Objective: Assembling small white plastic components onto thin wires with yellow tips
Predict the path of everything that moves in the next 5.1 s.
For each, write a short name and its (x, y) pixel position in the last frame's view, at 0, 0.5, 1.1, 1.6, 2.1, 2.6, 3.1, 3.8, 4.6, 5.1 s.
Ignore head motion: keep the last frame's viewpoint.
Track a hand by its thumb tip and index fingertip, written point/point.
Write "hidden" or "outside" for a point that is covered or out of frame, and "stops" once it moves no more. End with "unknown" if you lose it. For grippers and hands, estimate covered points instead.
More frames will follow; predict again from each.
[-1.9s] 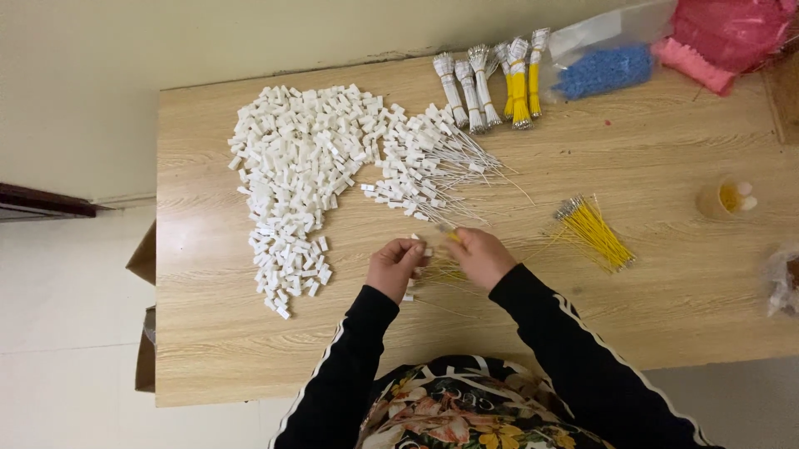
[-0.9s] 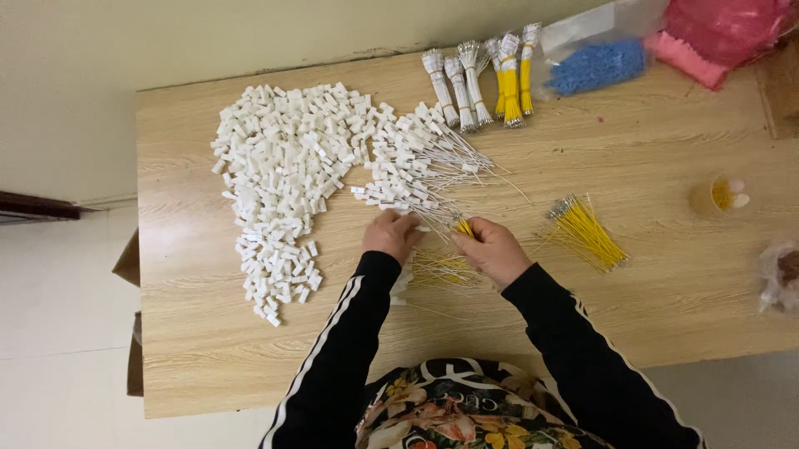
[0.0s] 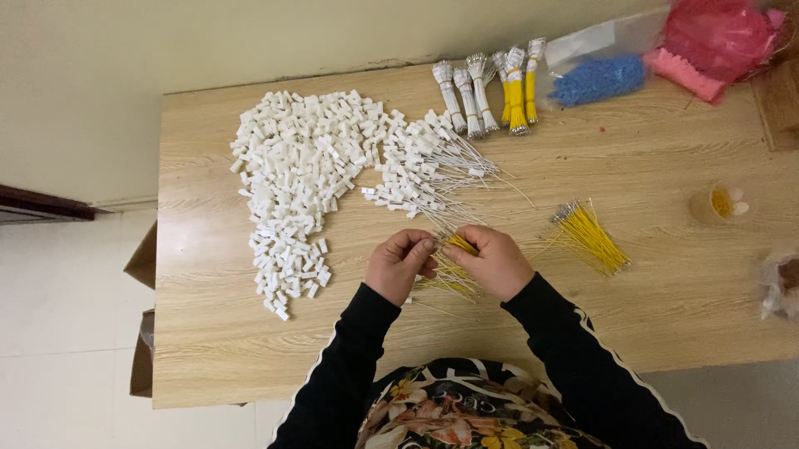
bunch of yellow wires: (461, 242) (458, 234) (459, 236) (460, 241) (457, 246) (457, 246) (455, 244) (498, 205) (490, 218) (482, 217)
left hand: (429, 243)/(432, 240) (427, 241)/(431, 242) (429, 244)/(431, 240) (429, 250)/(427, 238) (426, 248)/(431, 240) (425, 246)/(431, 239) (427, 246)/(430, 240) (419, 248)/(419, 244) (372, 197)/(371, 183) (375, 191)/(372, 180)
right hand: (446, 251)/(452, 250) (446, 240)/(451, 252) (447, 248)/(450, 250) (447, 249)/(452, 244) (448, 254)/(452, 245) (444, 255)/(449, 247) (447, 256)/(453, 247) (481, 209)/(474, 217) (478, 225)/(479, 228) (473, 222)/(471, 229)

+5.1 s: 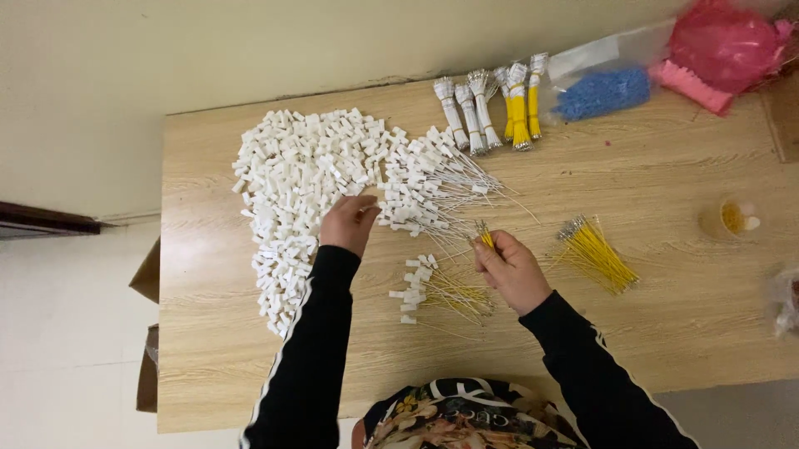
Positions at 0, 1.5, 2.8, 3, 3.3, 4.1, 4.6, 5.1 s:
bunch of yellow wires: (487, 239) (474, 266) (462, 265) (455, 269) (501, 229) (480, 248) (483, 252) (470, 258)
white connector with wire: (377, 206) (438, 264) (441, 273) (437, 277) (415, 269) hidden hidden hidden
white connector with wire: hidden hidden hidden hidden hidden (415, 229) (423, 238) (445, 260)
left hand: (378, 211)/(374, 201) (438, 265)/(436, 256) (434, 269)/(436, 267) (431, 273)/(432, 273) (416, 271)/(408, 261) (418, 240)/(416, 223) (433, 244)/(430, 233) (442, 265)/(443, 261)
right hand: (478, 245)/(475, 251) (455, 276)/(460, 270) (452, 272)/(458, 274) (446, 279)/(453, 279) (495, 235)/(485, 240) (472, 248)/(472, 267) (473, 255)/(480, 277) (464, 269)/(460, 271)

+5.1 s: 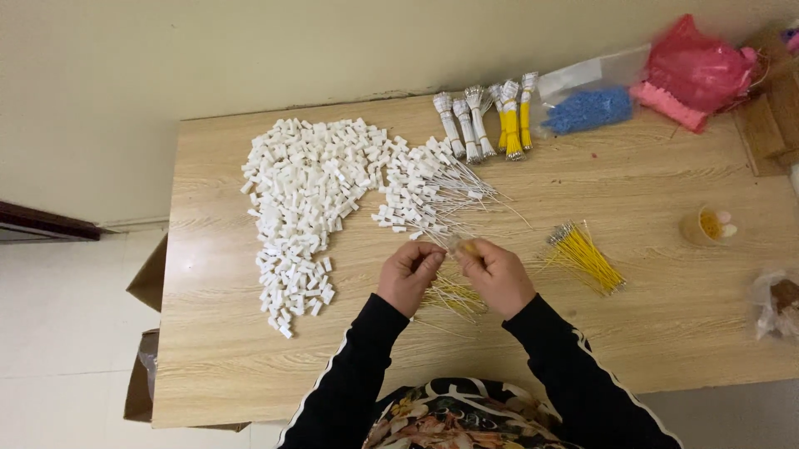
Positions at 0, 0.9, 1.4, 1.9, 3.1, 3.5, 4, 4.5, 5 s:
bunch of yellow wires: (467, 248) (472, 251) (469, 252) (463, 253) (485, 237) (473, 236) (474, 237) (466, 252) (467, 254)
white connector with wire: hidden hidden hidden hidden (394, 210) (425, 222) (440, 251) stops
left hand: (440, 256)/(441, 253) (436, 257)/(429, 236) (434, 256)/(433, 241) (436, 258)/(436, 248) (396, 217)/(395, 203) (427, 233)/(428, 222) (441, 253)/(440, 252) (441, 256)/(440, 249) (428, 253)/(427, 241)
right hand: (461, 257)/(457, 260) (458, 257)/(464, 252) (457, 258)/(462, 258) (455, 262)/(461, 260) (479, 244)/(478, 247) (462, 242)/(462, 248) (464, 243)/(459, 252) (449, 260)/(453, 264) (450, 263)/(458, 257)

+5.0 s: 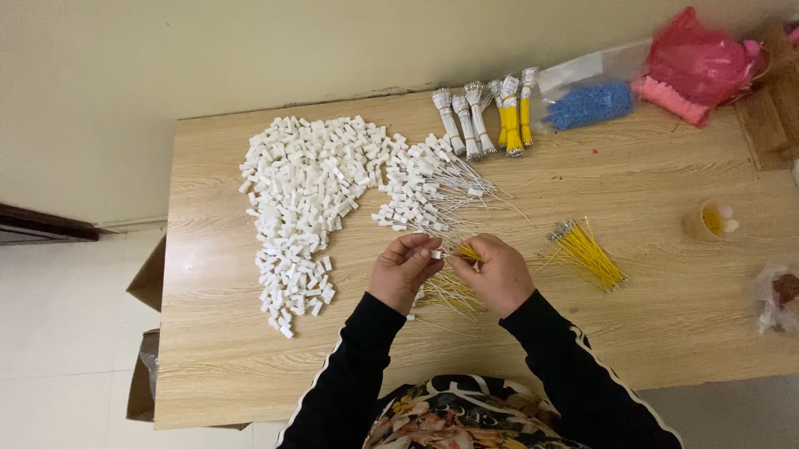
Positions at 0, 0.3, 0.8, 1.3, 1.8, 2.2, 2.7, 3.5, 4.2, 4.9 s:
bunch of yellow wires: (467, 251) (462, 252) (462, 249) (449, 259) (447, 257) (444, 262) (510, 217) (497, 221) (475, 230) (474, 246)
white connector with wire: (437, 253) (437, 255) (438, 255) (436, 265) (435, 265) (434, 272) hidden hidden hidden hidden
white connector with wire: hidden hidden hidden hidden hidden hidden hidden (420, 186) (443, 245) (441, 248)
left hand: (428, 250)/(426, 239) (428, 251)/(425, 240) (429, 252)/(427, 241) (429, 262)/(427, 254) (429, 262)/(427, 254) (428, 270)/(426, 262) (422, 243)/(424, 232) (419, 197)/(422, 186) (441, 247)/(443, 246) (432, 243)/(435, 240)
right hand: (450, 260)/(458, 255) (451, 262)/(455, 259) (455, 257)/(459, 250) (444, 266)/(449, 261) (443, 264)/(449, 262) (442, 271)/(445, 269) (497, 219)/(494, 225) (485, 226)/(481, 229) (466, 235)/(461, 248) (459, 253)/(463, 249)

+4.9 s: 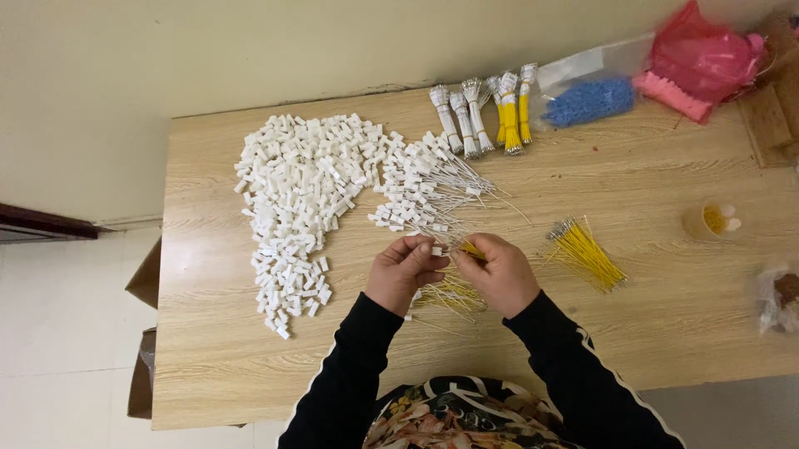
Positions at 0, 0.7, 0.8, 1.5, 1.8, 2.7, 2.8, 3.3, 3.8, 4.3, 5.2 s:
bunch of yellow wires: (471, 248) (468, 240) (465, 243) (482, 234) (499, 215) (478, 228) (472, 232) (465, 244) (472, 250) (465, 253) (441, 270)
white connector with wire: (437, 251) (436, 247) (439, 249) (415, 262) hidden hidden hidden hidden hidden hidden hidden
white connector with wire: hidden hidden hidden hidden (414, 192) (445, 228) (445, 235) (439, 247) (439, 252) (444, 254) (429, 275)
left hand: (428, 246)/(432, 242) (427, 243)/(431, 239) (431, 245)/(432, 240) (421, 265)/(415, 254) (418, 208)/(423, 194) (446, 233)/(448, 220) (443, 238)/(444, 230) (435, 247)/(437, 245) (429, 246)/(432, 240) (436, 250)/(440, 245) (421, 270)/(428, 270)
right hand: (456, 256)/(459, 252) (461, 247)/(461, 249) (456, 252)/(458, 250) (475, 239)/(468, 242) (493, 219)/(484, 218) (465, 233)/(466, 238) (459, 240)/(459, 241) (453, 251)/(454, 257) (455, 256)/(462, 250) (452, 258)/(457, 255) (440, 277)/(443, 272)

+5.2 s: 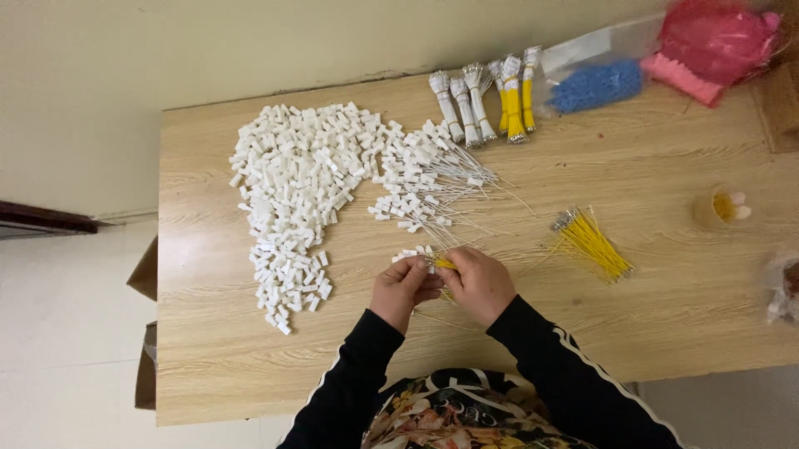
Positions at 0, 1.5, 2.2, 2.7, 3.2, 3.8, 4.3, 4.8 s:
bunch of yellow wires: (443, 263) (480, 231) (456, 250) (465, 250) (474, 250) (465, 255) (457, 252) (447, 254)
white connector with wire: hidden (398, 156) (443, 249) (445, 253) (441, 250) (437, 250) (440, 254) (428, 258)
left hand: (422, 263)/(430, 263) (399, 162)/(392, 154) (443, 252)/(441, 245) (443, 252)/(443, 248) (430, 244)/(428, 234) (426, 243)/(423, 237) (433, 246)/(428, 240) (429, 260)/(425, 253)
right hand: (441, 271)/(445, 265) (480, 239)/(475, 235) (453, 257)/(451, 261) (458, 256)/(457, 254) (457, 259)/(466, 254) (453, 260)/(456, 254) (453, 258)/(457, 252) (444, 266)/(447, 265)

